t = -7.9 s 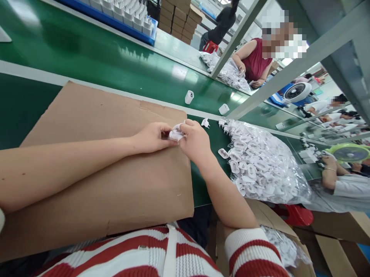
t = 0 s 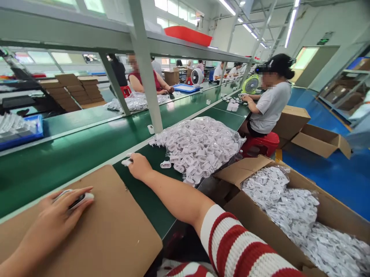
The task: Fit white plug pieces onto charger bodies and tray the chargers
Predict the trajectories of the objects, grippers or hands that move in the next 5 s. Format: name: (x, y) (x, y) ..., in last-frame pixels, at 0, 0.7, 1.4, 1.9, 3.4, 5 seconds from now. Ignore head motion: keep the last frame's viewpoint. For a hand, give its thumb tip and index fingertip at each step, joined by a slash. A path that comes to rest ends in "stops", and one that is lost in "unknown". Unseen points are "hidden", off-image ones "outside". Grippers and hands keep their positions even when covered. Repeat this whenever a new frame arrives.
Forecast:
white charger body: (83, 200) (77, 227) (63, 233) (60, 235) (31, 260) hidden
white plug piece: (127, 162) (115, 176) (100, 192) (99, 201) (67, 231) hidden
white charger body: (62, 197) (67, 209) stops
left hand: (87, 198)/(101, 183) (109, 215)/(107, 196) (108, 215)/(110, 207) (108, 216)/(109, 209) (105, 219)/(104, 220) unknown
right hand: (129, 161)/(127, 156) (128, 177)/(117, 173) (107, 189)/(109, 184) (108, 195)/(111, 190) (109, 206)/(109, 213) (120, 180)/(122, 174)

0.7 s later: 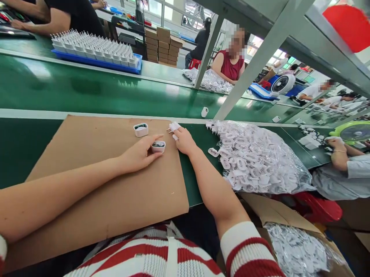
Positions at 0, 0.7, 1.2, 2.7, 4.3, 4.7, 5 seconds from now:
white charger body: (158, 146) (150, 143) (149, 143) (136, 147) hidden hidden (86, 93)
white plug piece: (173, 128) (170, 132) (168, 138) (148, 144) hidden hidden (80, 85)
white charger body: (205, 112) (205, 112) (205, 112) (205, 112) (205, 112) (129, 90) (161, 139)
left hand: (162, 152)/(163, 138) (162, 152)/(161, 147) (162, 152)/(161, 148) (160, 153)/(156, 153) unknown
right hand: (178, 134)/(172, 126) (169, 133)/(170, 130) (168, 138)/(170, 136) (164, 146)/(163, 151) (175, 133)/(178, 129) (177, 130)/(182, 127) (183, 131)/(184, 127)

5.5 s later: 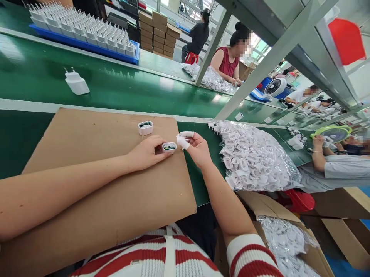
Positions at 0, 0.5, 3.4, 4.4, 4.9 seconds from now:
white charger body: (145, 128) (145, 128) (155, 125) (154, 138) (154, 140)
white charger body: (169, 147) (163, 148) hidden (70, 77) (70, 77)
white plug piece: (182, 142) (168, 144) hidden (63, 66) (63, 66)
white plug piece: hidden hidden (203, 121) (179, 139) (171, 132)
left hand: (173, 153)/(170, 149) (172, 154)/(168, 153) (153, 132)/(151, 125) (161, 146)/(159, 140) (154, 152)/(162, 131)
right hand: (179, 142)/(181, 135) (175, 146)/(171, 148) (199, 126)/(200, 121) (183, 142)/(174, 137) (166, 134)/(168, 127)

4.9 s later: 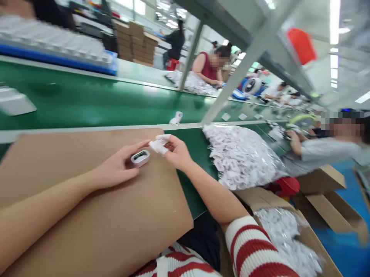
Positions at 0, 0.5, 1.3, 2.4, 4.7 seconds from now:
white charger body: (140, 158) (168, 158) (135, 164) (128, 170) outside
white plug piece: (158, 145) (159, 140) (164, 148) (151, 155) outside
white charger body: (179, 116) (179, 116) (179, 116) (179, 116) (107, 116)
left hand: (142, 169)/(149, 144) (149, 165)/(154, 146) (152, 166)/(148, 161) (153, 166)/(144, 167) (114, 122)/(108, 117)
right hand: (153, 148)/(155, 140) (166, 143)/(163, 140) (159, 148)/(158, 147) (159, 160)/(154, 162) (182, 148)/(182, 143)

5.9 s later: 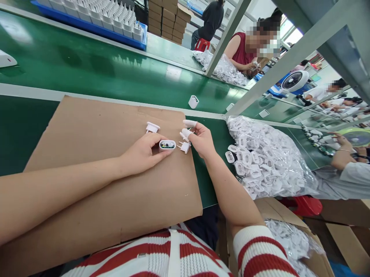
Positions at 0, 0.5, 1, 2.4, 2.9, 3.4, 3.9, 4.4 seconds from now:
white charger body: (167, 145) (165, 146) (164, 146) (161, 177) (79, 81) (48, 72) stops
white plug piece: (186, 134) (175, 138) (166, 142) (162, 192) (66, 68) (34, 55) stops
white charger body: (193, 102) (193, 102) (193, 102) (193, 102) (193, 102) (120, 87) (156, 132) (158, 143)
white plug piece: (152, 128) (152, 128) (152, 128) (152, 128) (149, 140) (159, 142) (181, 129) (169, 138)
left hand: (173, 151)/(170, 146) (173, 152)/(171, 146) (172, 152)/(167, 149) (173, 155)/(170, 149) (112, 89)/(108, 83) (136, 92)/(117, 81) (164, 139)/(168, 125) (165, 155)/(163, 142)
right hand: (184, 131)/(185, 121) (179, 135)/(179, 130) (177, 145)/(174, 150) (170, 146)/(169, 135) (147, 150)/(138, 138) (159, 149)/(152, 140) (176, 127)/(178, 121) (164, 139)/(168, 129)

